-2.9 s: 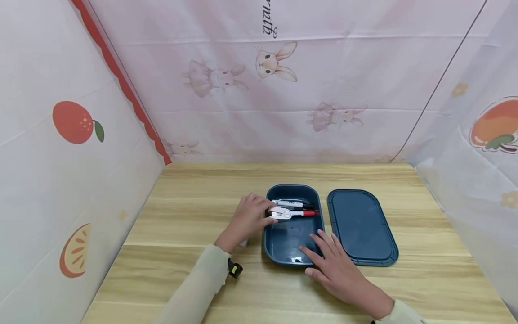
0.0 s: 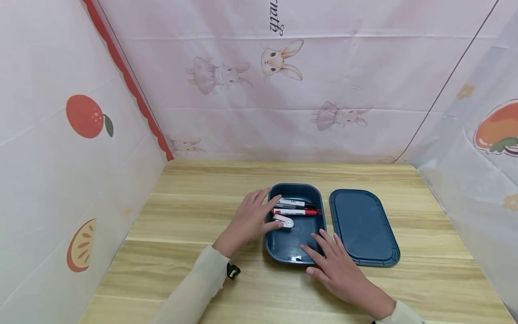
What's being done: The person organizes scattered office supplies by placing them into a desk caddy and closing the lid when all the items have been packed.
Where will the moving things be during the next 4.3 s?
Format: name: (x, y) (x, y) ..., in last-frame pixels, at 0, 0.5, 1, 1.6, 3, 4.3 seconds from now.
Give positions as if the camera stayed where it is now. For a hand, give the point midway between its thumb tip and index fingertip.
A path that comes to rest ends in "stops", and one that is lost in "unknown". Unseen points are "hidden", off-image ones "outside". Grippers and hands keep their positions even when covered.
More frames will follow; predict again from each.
small white staple box: hidden hidden (240, 236) (239, 237) (245, 218) (300, 214)
left hand: (278, 209) (263, 215) (246, 221) (233, 230) (235, 220) (290, 213)

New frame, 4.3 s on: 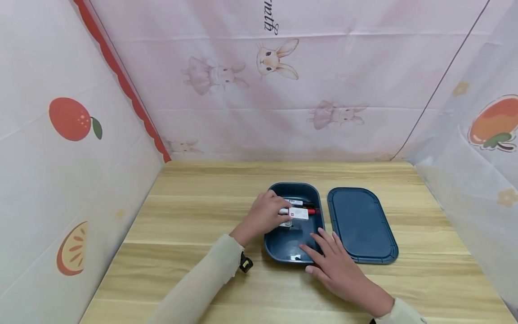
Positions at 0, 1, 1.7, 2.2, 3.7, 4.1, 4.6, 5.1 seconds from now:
small white staple box: (299, 213) (303, 223) stops
left hand: (288, 213) (293, 223) (297, 217) (308, 212) (340, 254) (341, 252) (341, 247) (345, 250)

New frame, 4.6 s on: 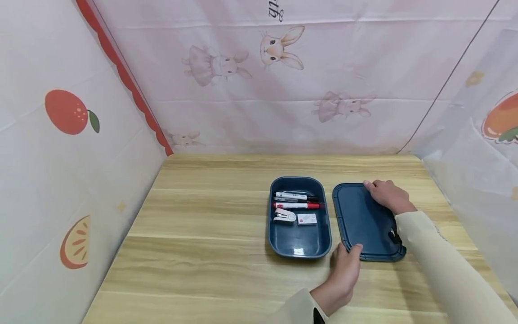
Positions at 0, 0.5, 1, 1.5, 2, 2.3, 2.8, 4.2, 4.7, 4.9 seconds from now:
dark blue plastic lid: (367, 221) (370, 224) (372, 227) (373, 224) (373, 217) (364, 213) (340, 209) (301, 216) (308, 203) (304, 200)
left hand: (346, 241) (350, 245) (346, 246) (343, 242) (345, 239) (334, 234) (307, 233) (266, 246) (304, 250) (317, 249)
right hand: (366, 182) (373, 184) (381, 187) (383, 183) (382, 177) (375, 172) (348, 168) (318, 177) (326, 174) (329, 172)

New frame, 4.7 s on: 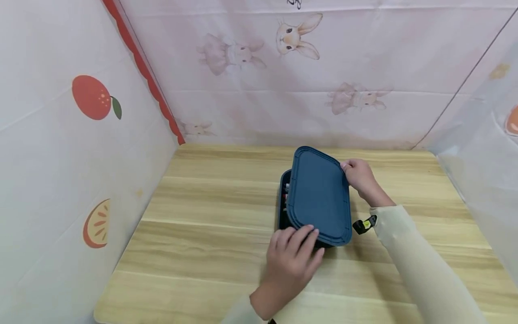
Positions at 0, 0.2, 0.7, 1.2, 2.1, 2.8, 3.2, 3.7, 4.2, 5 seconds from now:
dark blue plastic lid: (319, 195) (316, 191) (310, 194) (309, 194) (305, 192) (309, 173) (307, 185) (311, 198) (312, 197) (310, 207)
left hand: (314, 240) (327, 240) (330, 234) (325, 231) (317, 224) (285, 203) (266, 204) (271, 216) (279, 218) (278, 231)
right hand: (337, 167) (341, 165) (339, 164) (339, 166) (337, 161) (331, 159) (338, 161) (342, 161) (329, 160) (321, 170)

